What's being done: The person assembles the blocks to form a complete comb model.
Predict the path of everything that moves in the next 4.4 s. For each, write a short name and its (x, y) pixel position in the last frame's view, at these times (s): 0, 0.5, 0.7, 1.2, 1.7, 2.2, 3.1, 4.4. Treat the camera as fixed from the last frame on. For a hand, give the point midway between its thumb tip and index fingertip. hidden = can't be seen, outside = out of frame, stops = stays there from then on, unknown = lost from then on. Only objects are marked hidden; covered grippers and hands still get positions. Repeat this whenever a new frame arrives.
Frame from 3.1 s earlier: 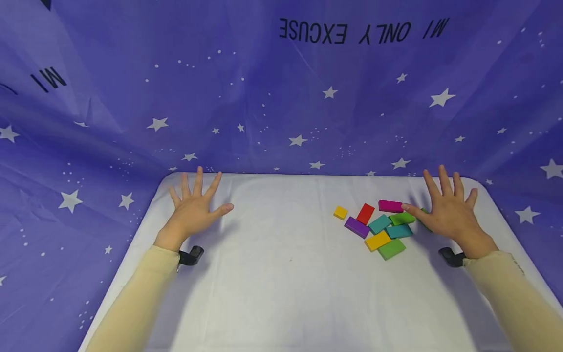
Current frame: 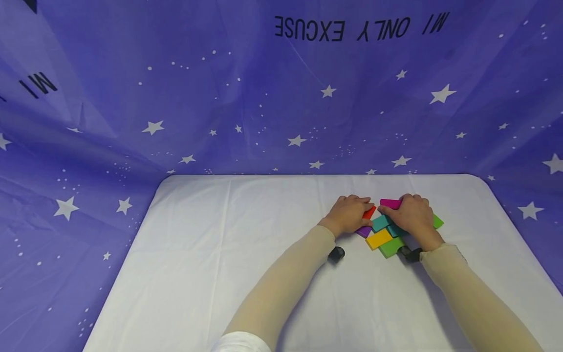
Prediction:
red rectangular block: (369, 212) (366, 210) (365, 209) (343, 201) (315, 202) (305, 204) stops
magenta rectangular block: (392, 204) (392, 204) (392, 204) (392, 204) (394, 204) (392, 203) (379, 194) (324, 182)
left hand: (374, 215) (371, 212) (369, 210) (347, 201) (319, 201) (308, 204) (303, 202) (302, 202)
right hand: (393, 207) (393, 208) (392, 208) (395, 207) (396, 210) (395, 206) (381, 195) (325, 183)

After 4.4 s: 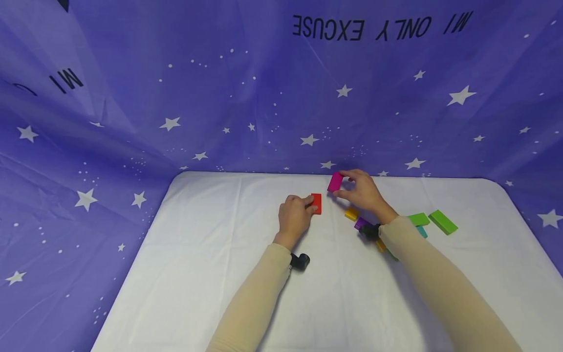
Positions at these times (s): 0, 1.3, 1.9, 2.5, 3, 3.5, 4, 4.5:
magenta rectangular block: (335, 182) (318, 184) stops
right hand: (337, 183) (318, 184) (319, 186) (320, 187) (342, 191) (370, 202) (397, 214) (399, 224)

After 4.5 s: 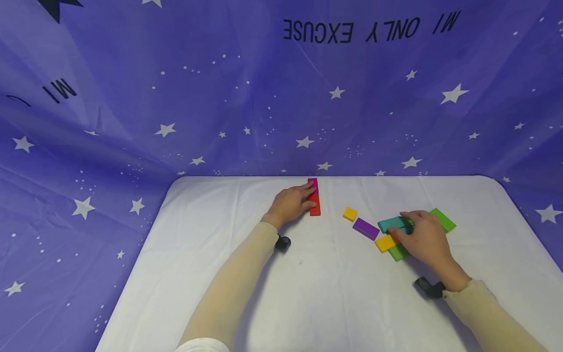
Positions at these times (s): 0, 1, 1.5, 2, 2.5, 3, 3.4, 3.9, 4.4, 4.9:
teal rectangular block: (391, 224) (384, 218) (385, 218) (385, 217) (380, 213) (367, 213) (355, 219) (337, 224) (329, 228) (321, 228)
right hand: (396, 223) (387, 219) (384, 218) (384, 219) (379, 214) (366, 215) (353, 221) (335, 226) (325, 229) (317, 230)

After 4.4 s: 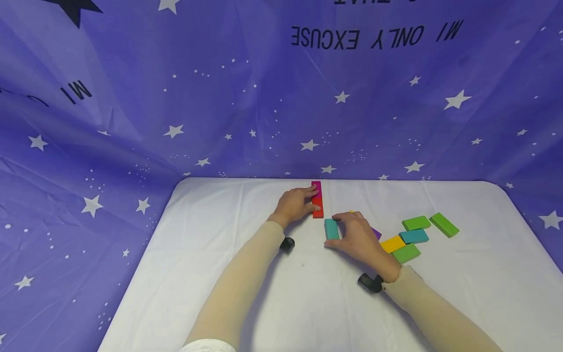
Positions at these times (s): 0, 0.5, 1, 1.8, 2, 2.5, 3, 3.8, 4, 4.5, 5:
teal rectangular block: (332, 230) (324, 230) (320, 228) stops
right hand: (328, 231) (320, 232) (316, 230) (317, 229) (317, 229) (316, 228) (341, 221) (357, 213) (355, 214) (351, 215) (350, 217)

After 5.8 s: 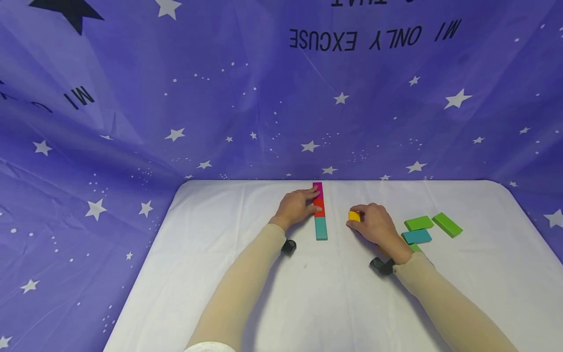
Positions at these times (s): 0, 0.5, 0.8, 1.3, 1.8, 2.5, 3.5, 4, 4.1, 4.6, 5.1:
small yellow square block: (355, 216) (351, 215) (346, 219) (338, 230) (331, 240) (328, 247) (322, 245) stops
right hand: (350, 217) (349, 218) (343, 221) (336, 232) (329, 242) (327, 249) (321, 248) (322, 248) (321, 247) (323, 247) (349, 233)

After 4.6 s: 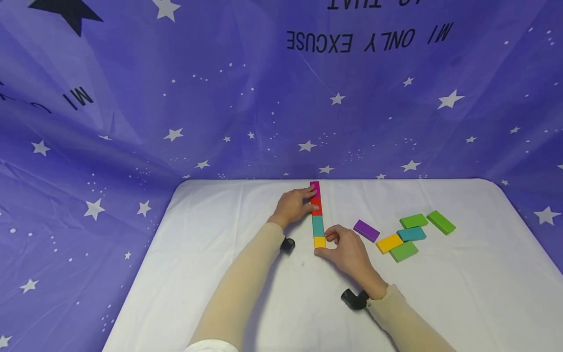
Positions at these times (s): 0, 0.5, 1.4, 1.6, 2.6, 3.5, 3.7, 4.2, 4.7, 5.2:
purple rectangular block: (366, 231) (366, 231) (366, 232) (364, 231) (360, 233) (353, 234) (350, 236) (341, 242) (331, 253) (326, 262)
right hand: (320, 245) (346, 231) (365, 234) (363, 235) (358, 234) (351, 235) (348, 236) (338, 244) (329, 255) (322, 263)

